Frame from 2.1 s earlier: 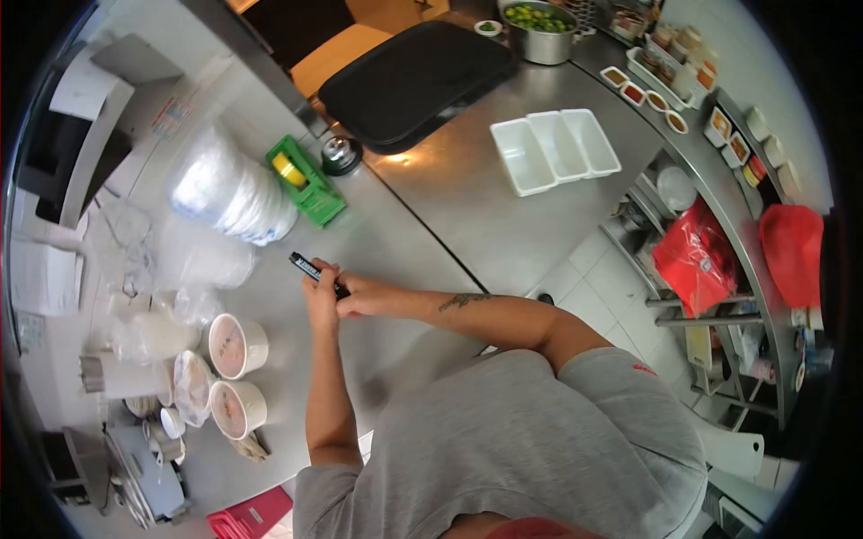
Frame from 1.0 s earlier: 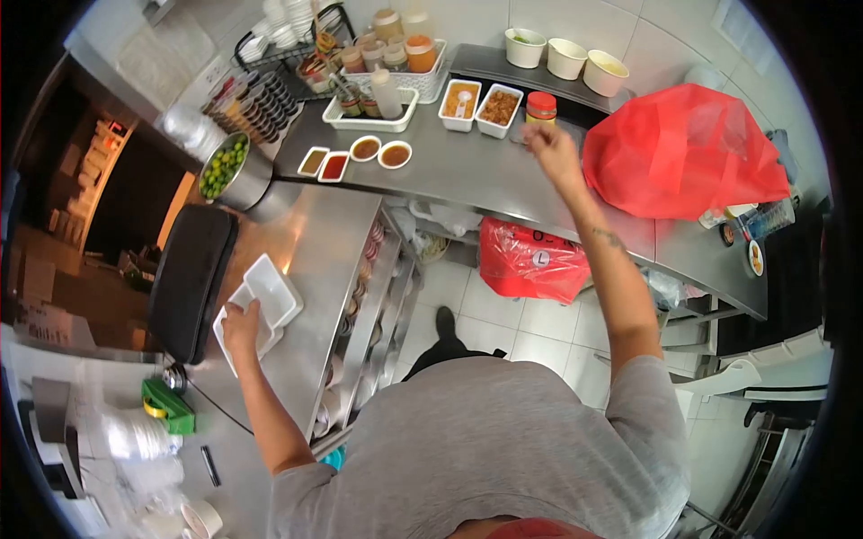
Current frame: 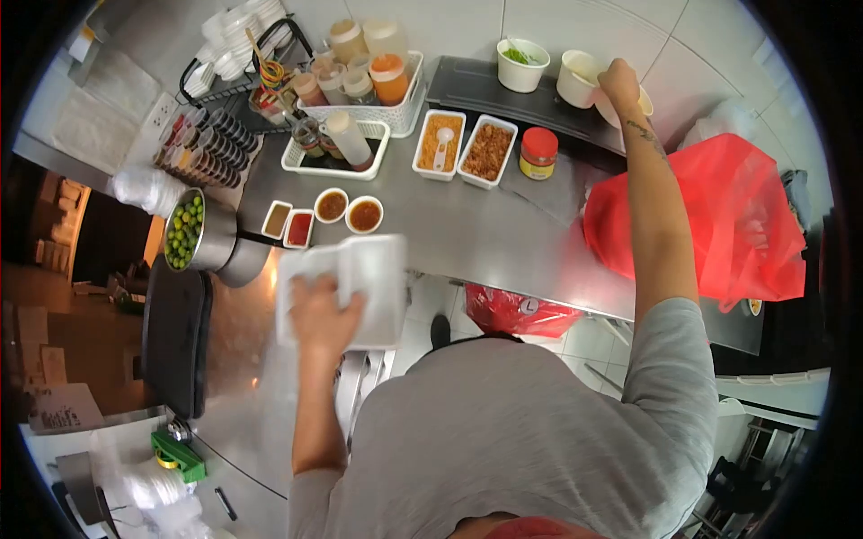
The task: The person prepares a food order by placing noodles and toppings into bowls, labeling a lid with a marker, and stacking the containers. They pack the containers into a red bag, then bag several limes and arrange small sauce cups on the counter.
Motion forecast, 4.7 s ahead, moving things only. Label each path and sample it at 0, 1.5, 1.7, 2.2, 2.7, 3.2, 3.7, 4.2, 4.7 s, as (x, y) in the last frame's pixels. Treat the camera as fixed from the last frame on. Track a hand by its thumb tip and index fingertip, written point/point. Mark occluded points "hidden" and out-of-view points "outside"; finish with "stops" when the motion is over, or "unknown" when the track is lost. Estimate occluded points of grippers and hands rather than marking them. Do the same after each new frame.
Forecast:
white rectangular plastic tray: (294, 286) (407, 212) (405, 213) (409, 211) (398, 220) (309, 209) (325, 198) (429, 117) (499, 82)
white rectangular plastic tray: (328, 280) (449, 224) (451, 227) (457, 226) (450, 235) (363, 234) (378, 227) (484, 142) (550, 96)
white rectangular plastic tray: (374, 290) (493, 243) (493, 244) (497, 247) (491, 252) stops
paper bowl of chopped green onions: (522, 65) (522, 65) (522, 65) (522, 65) (513, 61) (438, 205) (445, 191) stops
paper bowl of minced garlic with spoon: (581, 78) (539, 262) (539, 268) (545, 273) stops
paper bowl of yellow shredded ginger: (628, 105) (572, 215) (571, 218) stops
clear hinged condiment caddy lid: (526, 97) (526, 97) (526, 97) (526, 97) (526, 97) (526, 97) (526, 97) (547, 93) (560, 69)
left hand: (358, 297)/(333, 287) (476, 243)/(448, 221) (477, 252)/(450, 225) (474, 242)/(452, 217) (432, 234)/(440, 215) (344, 239)/(353, 222) (357, 227)/(368, 215) (467, 131)/(466, 131) (539, 93)/(536, 89)
right hand: (604, 73)/(610, 70) (557, 243)/(553, 224) (557, 248)/(549, 234) (554, 164)/(552, 150) (522, 72)/(520, 62) (471, 224)/(463, 217) (541, 135)/(523, 110) (586, 120)/(567, 95) (603, 71)/(601, 66)

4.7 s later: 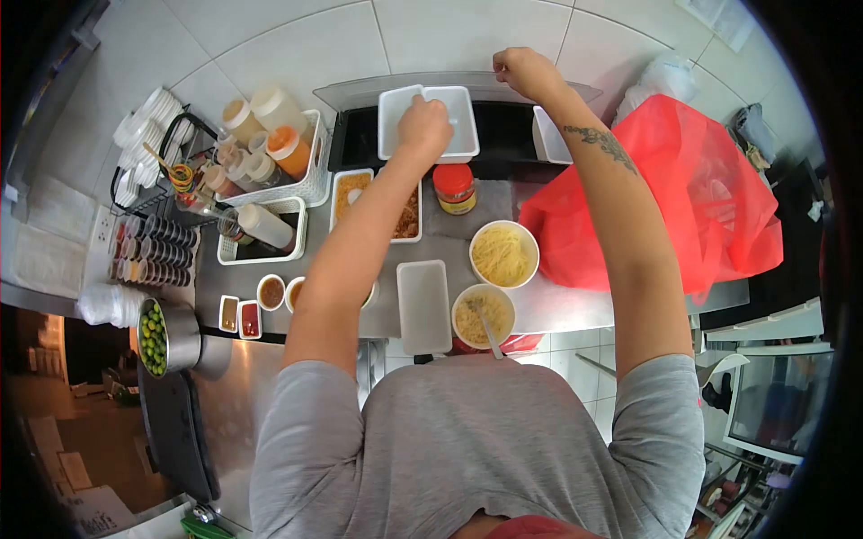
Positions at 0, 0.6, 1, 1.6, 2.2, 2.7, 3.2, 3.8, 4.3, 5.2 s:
white rectangular plastic tray: (398, 121) (484, 128) (483, 129) (483, 129) (483, 129) (483, 129) (473, 123) (477, 133) stops
white rectangular plastic tray: (452, 123) (521, 131) stops
white rectangular plastic tray: (423, 307) (423, 307) (423, 307) (413, 119) (418, 127) (415, 125) (437, 129) (433, 129) (430, 138) (430, 138)
clear hinged condiment caddy lid: (458, 86) (455, 79) (452, 82) (452, 79) (455, 79) (453, 78) (451, 80) (451, 83) (446, 98) (449, 122)
left hand: (438, 124)/(435, 120) (492, 132)/(477, 122) (410, 269)/(405, 261) (383, 98)/(383, 96) (427, 141)/(434, 134) (446, 115)/(438, 114) (513, 153)/(507, 148) (432, 125)/(420, 116) (419, 163)/(421, 152) (408, 196)/(411, 179)
right hand: (504, 75)/(500, 70) (512, 62)/(490, 55) (508, 58)/(492, 54) (510, 58)/(492, 57) (509, 59)/(494, 56) (505, 55)/(493, 53) (508, 60)/(493, 58) (511, 65)/(496, 62) (511, 90)/(494, 85) (513, 132)/(495, 122)

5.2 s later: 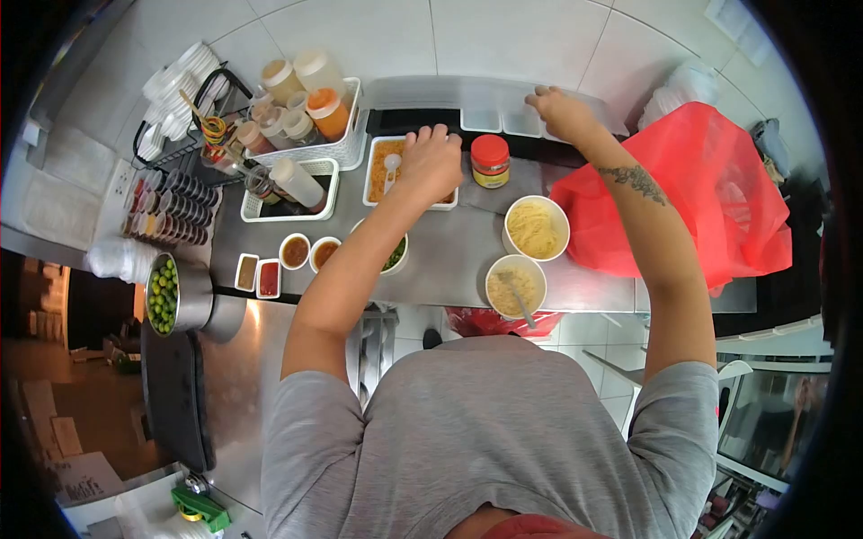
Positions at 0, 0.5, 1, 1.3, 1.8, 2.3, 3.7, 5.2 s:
paper bowl of chopped green onions: (391, 251) (391, 251) (399, 257) (421, 264) (386, 126) (434, 72) stops
paper bowl of minced garlic with spoon: (515, 286) (515, 286) (513, 287) (506, 282) (494, 111) (495, 79) stops
paper bowl of yellow shredded ginger: (535, 228) (535, 228) (535, 225) (536, 225) (552, 109) (550, 84) stops
clear hinged condiment caddy lid: (492, 97) (487, 103) (477, 109) stops
left hand: (449, 161)/(452, 147) (368, 194)/(365, 194) (424, 277)/(424, 269) (447, 286)/(445, 280) (418, 151)/(419, 143) (457, 80)/(456, 75) (413, 323)/(407, 317) (434, 519)/(428, 513)
right hand: (550, 114)/(533, 104) (537, 129)/(520, 114) (529, 272)/(534, 256) (522, 262)/(524, 252) (532, 98)/(537, 96) (532, 63)/(539, 58) (522, 215)/(517, 200) (431, 461)/(424, 466)

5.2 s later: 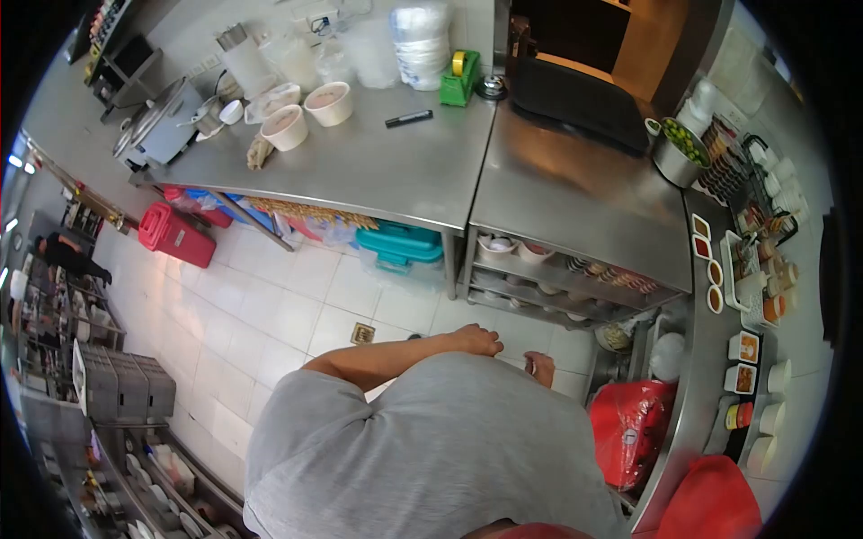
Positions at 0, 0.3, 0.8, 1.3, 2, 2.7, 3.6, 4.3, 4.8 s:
lidded takeaway bowl with writing: (285, 128) (285, 128) (284, 125) (295, 141) (355, 101) (368, 119) (564, 291) hidden hidden
lidded takeaway bowl with writing: (329, 104) (329, 104) (329, 104) (332, 108) (361, 130) (375, 153) (553, 334) outside outside
red tote bag: (708, 501) (708, 501) (708, 501) (708, 501) (708, 501) (708, 501) (708, 501) outside outside
left hand: (488, 360)/(489, 352) (413, 289)/(413, 286) (277, 132)/(278, 134) (278, 152)/(277, 150) (326, 101)/(335, 100) (350, 147)/(356, 150) (531, 297)/(545, 306) unknown
right hand: (533, 361)/(532, 354) (504, 328)/(504, 325) (353, 124)/(356, 124) (345, 104)/(349, 103) (401, 108)/(406, 117) (400, 128)/(398, 135) (605, 376)/(617, 360) unknown

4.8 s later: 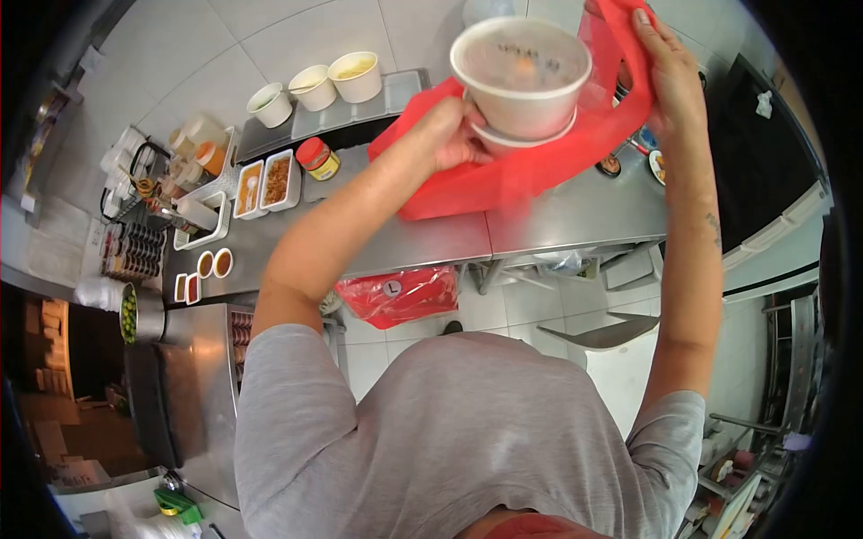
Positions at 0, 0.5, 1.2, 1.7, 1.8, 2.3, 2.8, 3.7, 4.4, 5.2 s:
lidded takeaway bowl with writing: (520, 74) (544, 178) (542, 175) (544, 175) (543, 176) (522, 138) (522, 138) hidden hidden hidden
red tote bag: (519, 155) (563, 162) (566, 145) (563, 148) (566, 150) (532, 133) (511, 136) (462, 142) stops
left hand: (482, 119)/(495, 108) (507, 213)/(513, 219) (520, 167)/(523, 151) (517, 169)/(514, 157) (516, 209)/(517, 197) (507, 164)/(501, 157) (439, 178)/(442, 177) (522, 181)/(537, 131) (466, 264)/(464, 243) (469, 257)/(461, 237)
right hand: (642, 14)/(623, 10) (685, 78)/(657, 47) (717, 85)/(690, 67) (722, 106)/(696, 87) (726, 107)/(702, 86) outside (582, 223)/(597, 178) (528, 171)/(540, 130) (532, 216)/(536, 221) (655, 138)/(677, 140)

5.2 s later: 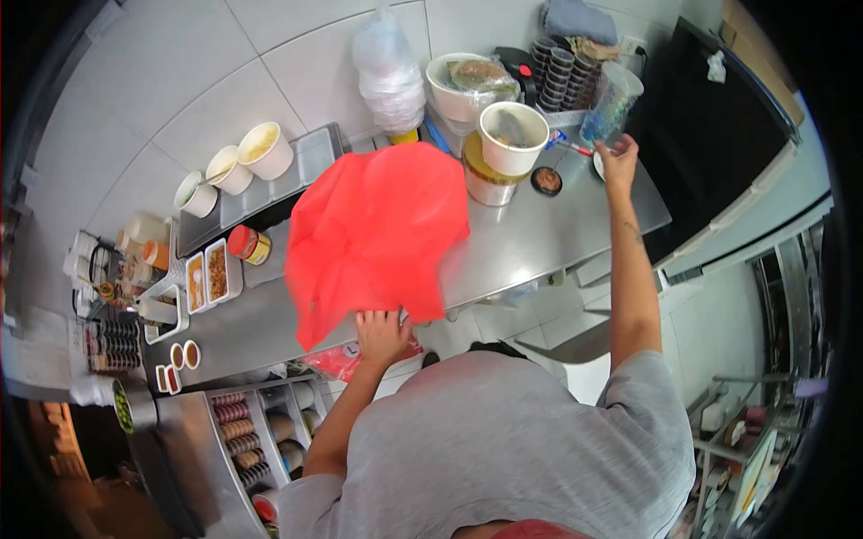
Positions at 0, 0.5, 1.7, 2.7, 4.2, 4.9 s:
clear plastic tumbler with straw: (610, 105) (609, 100) (451, 437) (469, 436) (617, 96) (605, 103)
right hand: (596, 141)/(622, 136) (594, 97)/(628, 93) (467, 382)/(447, 344) (489, 387)/(478, 338) (602, 96)/(635, 92) (595, 101)/(626, 95)

